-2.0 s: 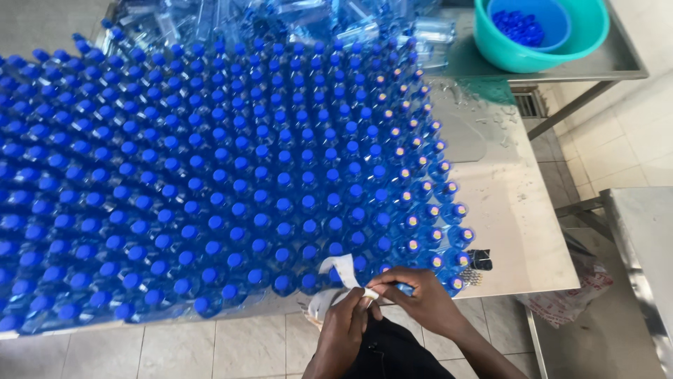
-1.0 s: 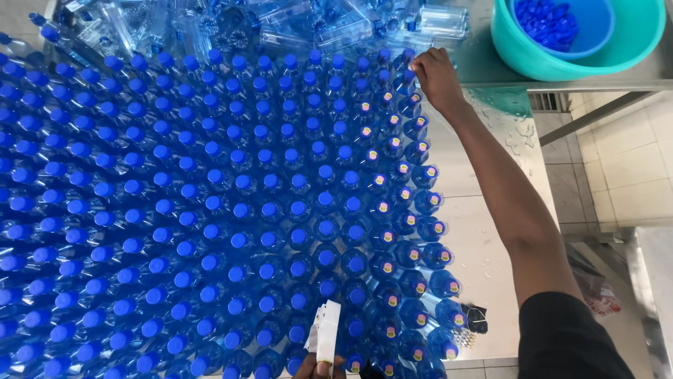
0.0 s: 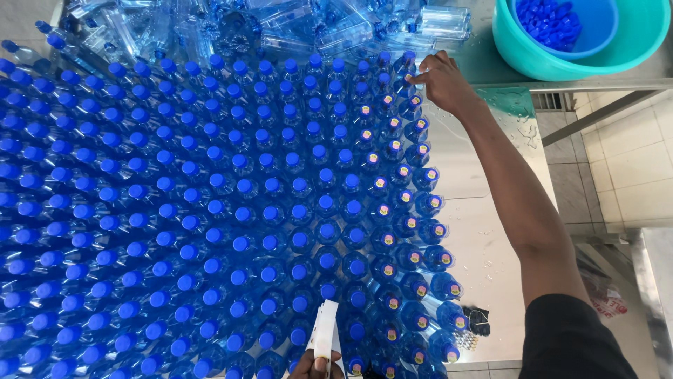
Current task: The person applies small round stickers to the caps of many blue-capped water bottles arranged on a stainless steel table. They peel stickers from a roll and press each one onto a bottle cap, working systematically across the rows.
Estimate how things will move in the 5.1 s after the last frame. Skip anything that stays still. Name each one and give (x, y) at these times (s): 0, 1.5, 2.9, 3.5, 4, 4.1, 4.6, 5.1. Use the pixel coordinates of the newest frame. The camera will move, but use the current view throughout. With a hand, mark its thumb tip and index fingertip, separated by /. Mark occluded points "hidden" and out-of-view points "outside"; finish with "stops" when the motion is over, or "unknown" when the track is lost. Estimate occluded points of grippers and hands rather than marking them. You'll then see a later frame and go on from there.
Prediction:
white sticker backing strip: (324, 331) outside (321, 326) (322, 322) (320, 323) (319, 324) (302, 325) (306, 353)
small round sticker: hidden outside (388, 69) (384, 71) (383, 76) (383, 76) (376, 85) (376, 85)
left hand: (323, 358)/(335, 353) outside (323, 358)/(336, 357) (324, 355)/(336, 353) (320, 357)/(333, 355) (319, 359)/(331, 355) (295, 353)/(312, 347) outside
right hand: (429, 79)/(408, 77) outside (388, 66)/(390, 71) (384, 70)/(384, 72) (408, 74)/(383, 73) (410, 75)/(383, 76) (367, 192)/(356, 178) (311, 365)/(312, 346)

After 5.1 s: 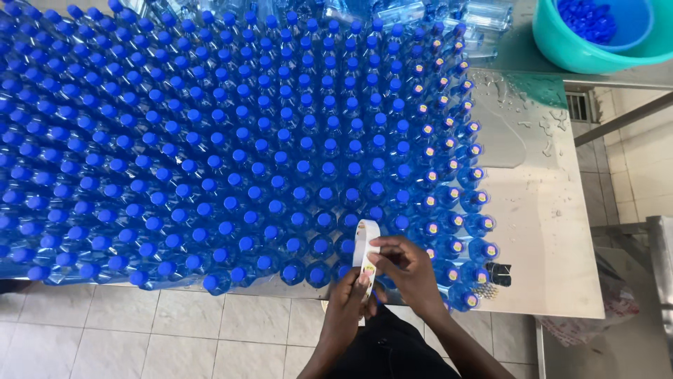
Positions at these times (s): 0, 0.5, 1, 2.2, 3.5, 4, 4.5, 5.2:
white sticker backing strip: (366, 248) (362, 260) (360, 270) (360, 244) (351, 236) (365, 237) (363, 250) (366, 253)
small round sticker: hidden hidden (377, 302) (419, 41) (418, 49) stops
left hand: (367, 273)/(380, 277) (360, 299)/(375, 296) (371, 302)/(383, 310) (357, 270)/(369, 270) (344, 256)/(356, 256) (365, 264)/(381, 263) (361, 288)/(376, 285) (384, 285)/(398, 290)
right hand: (372, 256)/(371, 244) (368, 299)/(365, 284) (383, 294)/(374, 293) (417, 41)/(418, 45) (409, 107)/(399, 96) (376, 239)/(375, 228) (370, 289)/(366, 273) (394, 281)/(387, 273)

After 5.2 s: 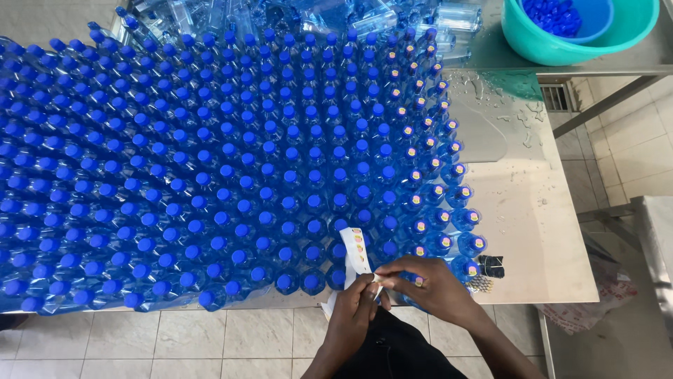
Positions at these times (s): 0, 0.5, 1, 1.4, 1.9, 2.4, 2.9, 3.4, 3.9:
white sticker backing strip: (355, 256) (360, 249) (362, 239) (357, 242) (354, 243) (350, 244) (350, 244) (355, 220) (358, 244)
small round sticker: (376, 278) (385, 271) (435, 99) (441, 25) (434, 30) (432, 38) (431, 36) stops
left hand: (376, 286)/(390, 290) (381, 277)/(394, 278) (369, 267)/(383, 270) (365, 269)/(374, 269) (361, 270)/(370, 271) (357, 271)/(367, 271) (355, 270)/(365, 270) (355, 244)/(364, 245) (357, 280)/(371, 276)
right hand: (385, 282)/(377, 274) (390, 266)/(382, 266) (442, 95)/(437, 99) (441, 21)/(443, 28) (432, 26)/(435, 29) (430, 34)/(428, 36) (445, 32)/(433, 29) (392, 208)/(377, 188) (368, 254)/(367, 247)

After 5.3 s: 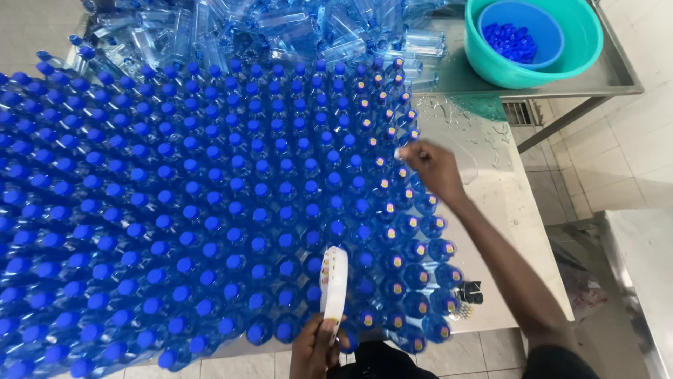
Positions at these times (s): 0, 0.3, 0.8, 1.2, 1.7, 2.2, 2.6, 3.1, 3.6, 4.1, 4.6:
white sticker backing strip: (334, 283) (335, 283) (330, 283) (328, 280) (326, 281) (322, 278) (328, 266) (325, 292) (320, 304) (323, 293) (327, 276)
small round sticker: (402, 153) (391, 68) (384, 60) (380, 65) stops
small round sticker: hidden hidden hidden hidden hidden hidden hidden hidden hidden (336, 326) (366, 94)
left hand: (331, 319)/(345, 318) (336, 318)/(347, 321) (331, 316)/(340, 318) (327, 314)/(339, 316) (324, 314)/(336, 315) (317, 310)/(331, 309) (326, 297)/(339, 297) (318, 330)/(336, 327) (323, 341)/(338, 344) (331, 327)/(348, 324) (324, 311)/(338, 312)
right hand: (401, 153)/(402, 156) (390, 63)/(394, 71) (384, 56)/(384, 59) (379, 61)/(380, 64) (395, 64)/(378, 65) (388, 76)/(381, 72) (337, 279)/(329, 247) (332, 308)/(337, 294) (330, 351)/(326, 334) (344, 325)/(335, 317) (368, 89)/(368, 95)

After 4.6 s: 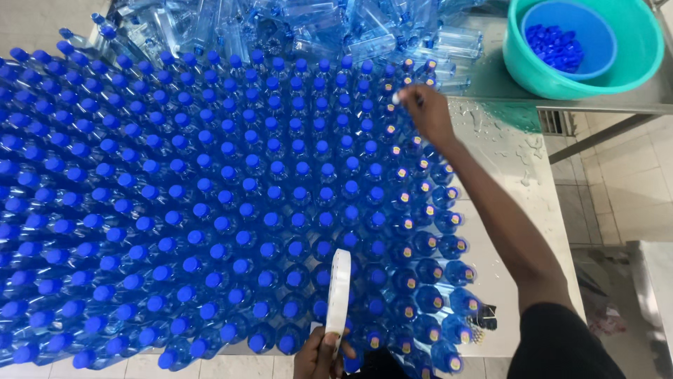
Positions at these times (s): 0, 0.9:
small round sticker: (397, 98) (390, 68)
right hand: (400, 93)/(399, 99) (390, 64)/(391, 67)

